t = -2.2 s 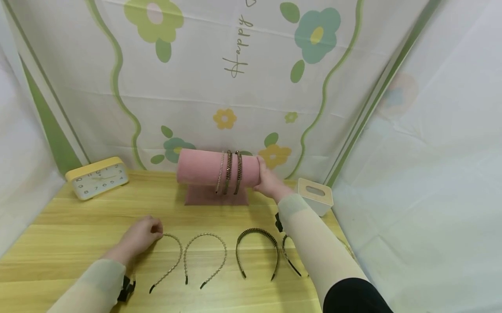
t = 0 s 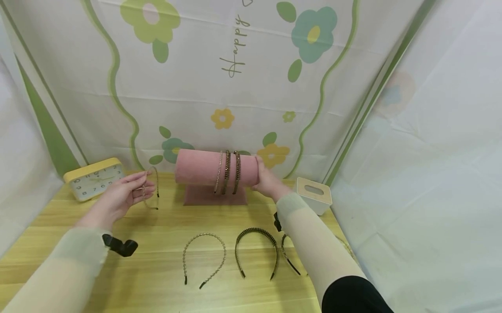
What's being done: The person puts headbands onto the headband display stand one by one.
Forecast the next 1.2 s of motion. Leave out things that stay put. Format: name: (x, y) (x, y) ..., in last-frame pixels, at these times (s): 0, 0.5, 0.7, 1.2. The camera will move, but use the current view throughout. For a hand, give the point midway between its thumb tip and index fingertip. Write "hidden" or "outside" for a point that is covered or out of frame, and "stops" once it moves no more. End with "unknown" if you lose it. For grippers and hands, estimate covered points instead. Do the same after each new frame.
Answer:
thin gold beaded headband: (151, 177) (165, 167) (169, 164) hidden
left hand: (146, 176) (157, 162) (162, 157) unknown

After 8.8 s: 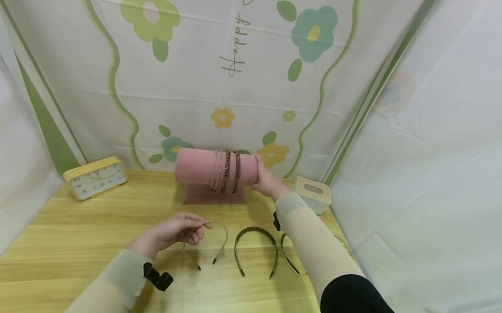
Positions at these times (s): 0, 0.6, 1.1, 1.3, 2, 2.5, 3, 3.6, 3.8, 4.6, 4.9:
thin pearl beaded headband: (208, 223) (183, 201) (154, 181) (159, 174) (170, 159) (178, 158) (185, 160) (188, 162) (187, 163) (189, 163) hidden
left hand: (206, 228) (181, 200) (150, 178) (153, 171) (168, 151) (177, 147) (188, 148) (186, 150) (183, 152) (191, 162) unknown

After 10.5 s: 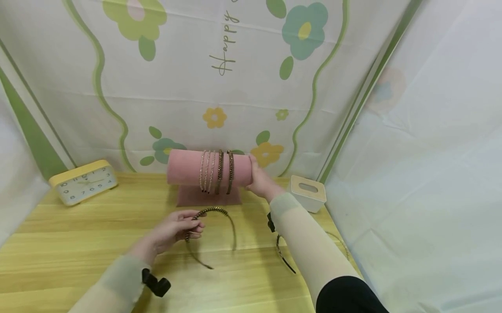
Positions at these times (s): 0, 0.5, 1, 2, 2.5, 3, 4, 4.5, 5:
wide dark braided headband: (209, 210) (156, 202) (132, 179) (160, 159) (172, 159) (179, 155) (184, 156) (186, 165) (187, 166)
left hand: (200, 222) (152, 206) (130, 176) (158, 149) (173, 150) (180, 153) (184, 154) (185, 155) (187, 162)

